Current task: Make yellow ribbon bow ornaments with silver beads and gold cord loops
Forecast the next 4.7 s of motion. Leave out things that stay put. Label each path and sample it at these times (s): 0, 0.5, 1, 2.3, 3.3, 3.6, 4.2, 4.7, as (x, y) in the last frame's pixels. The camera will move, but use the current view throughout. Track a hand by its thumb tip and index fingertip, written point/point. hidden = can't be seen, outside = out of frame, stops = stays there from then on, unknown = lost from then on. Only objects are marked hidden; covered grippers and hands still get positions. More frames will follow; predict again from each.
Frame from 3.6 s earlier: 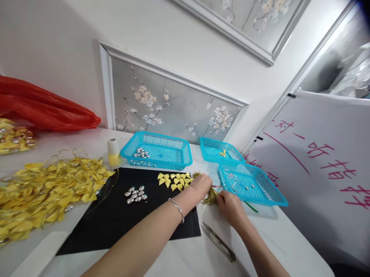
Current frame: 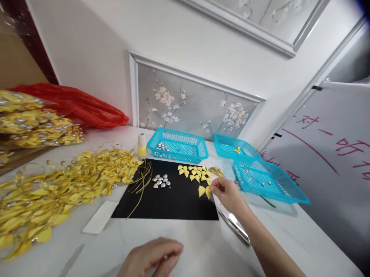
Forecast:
yellow ribbon bow: (205, 191) (169, 250) (157, 245) (160, 260) (163, 269) (165, 273) (162, 274) outside
right hand: (208, 186)/(209, 187) (198, 231)/(185, 227) (175, 253)/(166, 265) (176, 254)/(164, 261) (179, 262)/(170, 276) (179, 262)/(170, 275) (178, 265)/(167, 272) (180, 270)/(168, 274)

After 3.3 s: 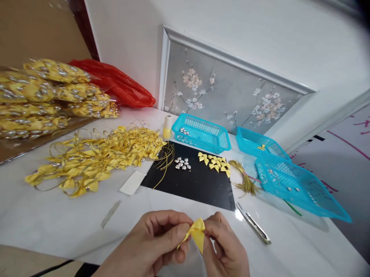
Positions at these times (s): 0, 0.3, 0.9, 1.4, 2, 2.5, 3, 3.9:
yellow ribbon bow: (195, 232) (196, 235) (194, 236) (194, 240) (191, 230) (180, 219) (183, 219) (204, 212)
left hand: (195, 226)/(193, 231) (197, 229)/(196, 236) (197, 228)/(196, 236) (199, 229)/(197, 241) (191, 225)/(193, 231) (175, 214)/(184, 219) (177, 201)/(183, 205) (235, 159)/(233, 157)
right hand: (200, 231)/(192, 240) (201, 231)/(192, 239) (201, 233)/(191, 236) (202, 237)/(191, 237) (206, 228)/(202, 220) (192, 239)/(179, 254) unknown

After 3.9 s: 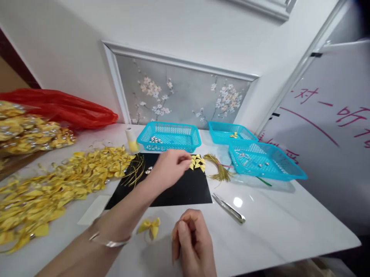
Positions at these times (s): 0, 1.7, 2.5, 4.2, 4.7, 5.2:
silver bead: hidden (154, 205) (156, 212) (154, 187) (141, 236) outside
left hand: (196, 160)/(195, 159) (156, 208)/(155, 200) (161, 216)/(160, 208) (157, 190)/(157, 184) (151, 236)/(151, 232) outside/(138, 274)

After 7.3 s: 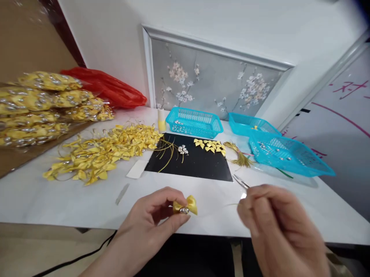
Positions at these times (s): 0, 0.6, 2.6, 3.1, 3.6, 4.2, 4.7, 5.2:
yellow ribbon bow: (186, 205) (184, 210) (186, 221) (186, 224) (185, 225) (185, 244) (180, 248) (181, 251)
silver bead: (184, 211) (184, 218) (186, 232) (184, 235) (183, 231) (182, 248) (176, 251) (178, 254)
sewing needle with thread: (232, 204) hidden hidden hidden hidden hidden hidden (228, 183)
left hand: (186, 213)/(187, 208) (181, 215)/(183, 207) (175, 229)/(180, 229) (176, 230)/(183, 232) (181, 229)/(182, 227) (185, 249)/(183, 219) (182, 256)/(186, 229) (185, 266)/(182, 245)
right hand: (253, 200)/(247, 201) (210, 221)/(195, 216) unknown

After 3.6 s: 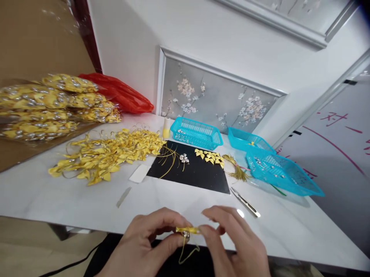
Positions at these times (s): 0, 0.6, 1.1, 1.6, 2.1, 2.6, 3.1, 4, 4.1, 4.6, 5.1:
yellow ribbon bow: (187, 230) (186, 245) (182, 250) (183, 251) (184, 248) (179, 230) (192, 212) (187, 208) stops
silver bead: (186, 235) (186, 250) (182, 250) (183, 254) (182, 250) hidden hidden hidden (189, 211) stops
left hand: (183, 234)/(185, 231) (188, 252)/(187, 223) (188, 255)/(190, 232) (190, 265)/(186, 248) (188, 266)/(190, 219) (187, 245)/(189, 230) (191, 215)/(195, 216) (184, 208)/(187, 204) (179, 201)/(182, 196) (166, 175)/(165, 168) (175, 203)/(182, 206)

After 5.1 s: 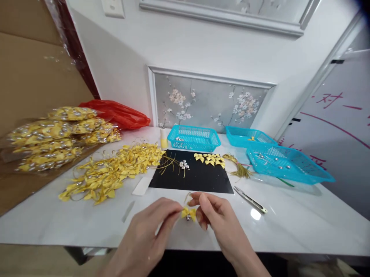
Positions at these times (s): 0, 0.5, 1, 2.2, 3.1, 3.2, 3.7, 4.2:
single gold cord: (187, 198) (204, 203) (206, 207) (194, 232) (193, 234) (192, 236) (191, 241) (191, 240)
left hand: (175, 211)/(183, 214) (183, 234)/(201, 233) (198, 230)/(216, 237) (200, 237)/(188, 263) (198, 240)/(190, 257) (198, 239)/(187, 258) (196, 244)/(190, 256) (194, 229)/(191, 243)
right hand: (199, 194)/(190, 199) (204, 190)/(198, 191) (204, 194)/(197, 194) (204, 228)/(186, 219) (203, 232)/(185, 221) (203, 233)/(183, 223) (201, 233)/(182, 230) (207, 232)/(192, 239)

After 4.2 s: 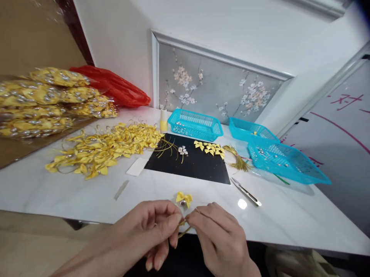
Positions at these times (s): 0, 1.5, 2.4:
sewing needle with thread: (197, 211) (188, 214) hidden
left hand: (188, 216)/(183, 229) (184, 213)/(189, 223) (180, 215)/(187, 219)
right hand: (200, 219)/(185, 225) (192, 219)/(181, 213) (196, 217)/(183, 217)

